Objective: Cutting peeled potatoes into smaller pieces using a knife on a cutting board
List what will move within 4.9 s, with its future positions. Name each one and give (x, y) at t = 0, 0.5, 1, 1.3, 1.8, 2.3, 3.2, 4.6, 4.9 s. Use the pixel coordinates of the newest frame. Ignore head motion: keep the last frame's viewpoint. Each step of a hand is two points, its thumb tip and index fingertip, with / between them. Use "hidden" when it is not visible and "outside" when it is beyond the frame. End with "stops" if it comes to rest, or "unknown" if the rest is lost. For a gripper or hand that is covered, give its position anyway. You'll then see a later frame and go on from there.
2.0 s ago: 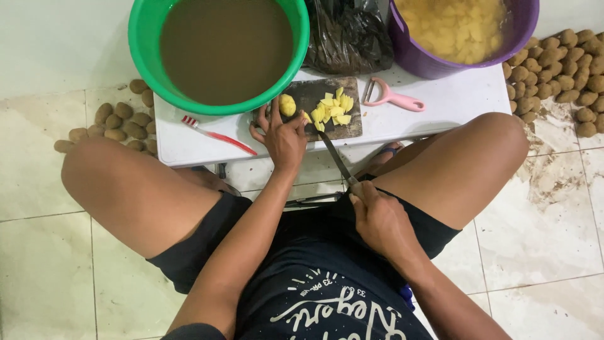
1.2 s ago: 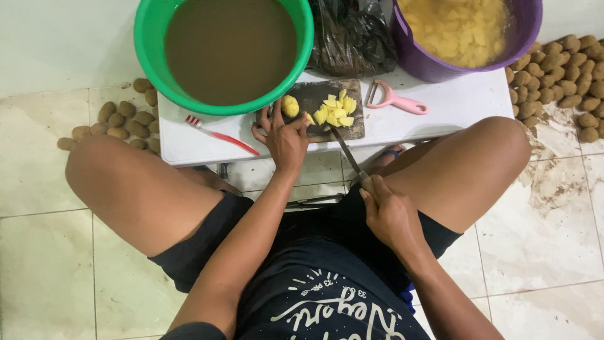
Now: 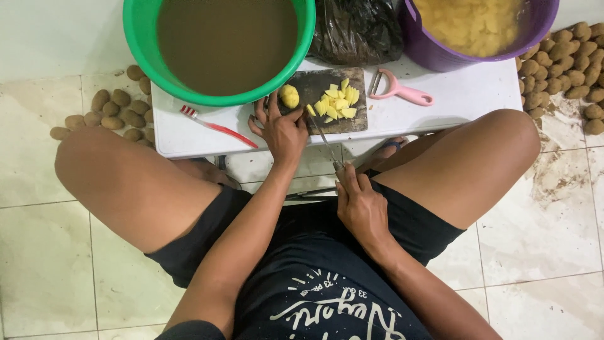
right hand: (339, 183)/(345, 162) (336, 183)/(344, 162) (338, 189)/(345, 169) (347, 196)/(352, 182) (337, 185)/(346, 166) (333, 180)/(343, 161) (342, 189)/(351, 166) (334, 176)/(342, 155) (339, 190)/(347, 168)

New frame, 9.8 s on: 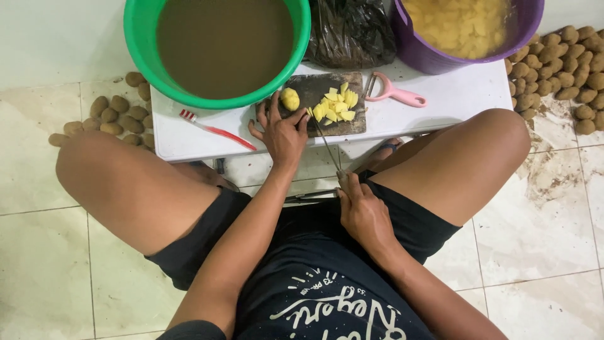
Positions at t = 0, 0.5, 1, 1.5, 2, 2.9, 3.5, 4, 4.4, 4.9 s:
kitchen knife: (334, 160) (343, 160) (339, 149) (338, 144) (334, 146) (335, 145) (334, 146) (335, 147) (335, 146) (335, 157)
left hand: (309, 117)/(306, 113) (306, 117)/(308, 111) (303, 121)/(303, 115) (302, 121)/(304, 113) (303, 117)/(287, 92) (304, 113)/(287, 88) (302, 112)/(291, 101) (314, 122)/(311, 112) (310, 126)/(318, 112) (307, 120)/(310, 109)
right hand: (340, 193)/(349, 173) (348, 193)/(357, 172) (342, 181)/(351, 160) (342, 172)/(349, 155) (337, 175)/(345, 158) (334, 166)/(344, 152) (333, 172)/(343, 154) (336, 171)/(347, 154) (335, 170)/(347, 154) (338, 185)/(349, 166)

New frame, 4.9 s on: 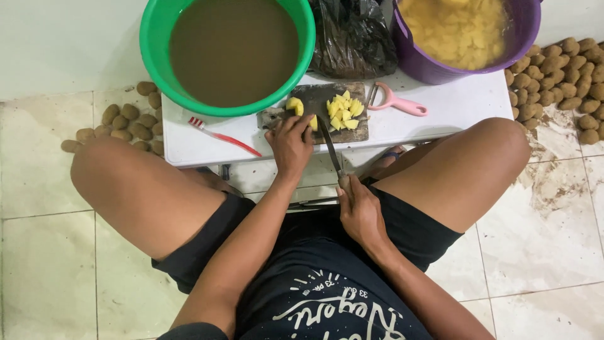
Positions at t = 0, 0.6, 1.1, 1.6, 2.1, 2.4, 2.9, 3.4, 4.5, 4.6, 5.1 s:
kitchen knife: (336, 162) (337, 167) (339, 166) (332, 162) (328, 156) (330, 162) (332, 161) (329, 158) (331, 164) (331, 164) (324, 154)
right hand: (339, 190)/(349, 171) (340, 198)/(351, 179) (342, 198)/(352, 175) (335, 191)/(343, 169) (329, 180)/(336, 161) (332, 188)/(341, 169) (334, 189)/(342, 170) (327, 186)/(334, 168) (332, 191)/(342, 171) (331, 191)/(341, 171) (325, 180)/(331, 160)

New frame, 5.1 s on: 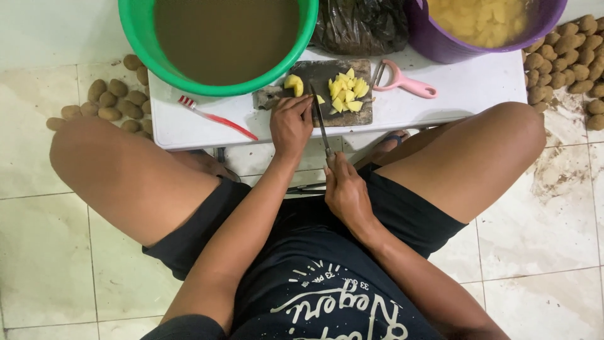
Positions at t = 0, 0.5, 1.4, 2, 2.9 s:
kitchen knife: (326, 142) (325, 141) (337, 154) (329, 145) (339, 153)
right hand: (325, 168)/(333, 148) (324, 168)/(336, 149) (336, 180)/(347, 162) (331, 174)/(340, 154) (343, 182)/(353, 162)

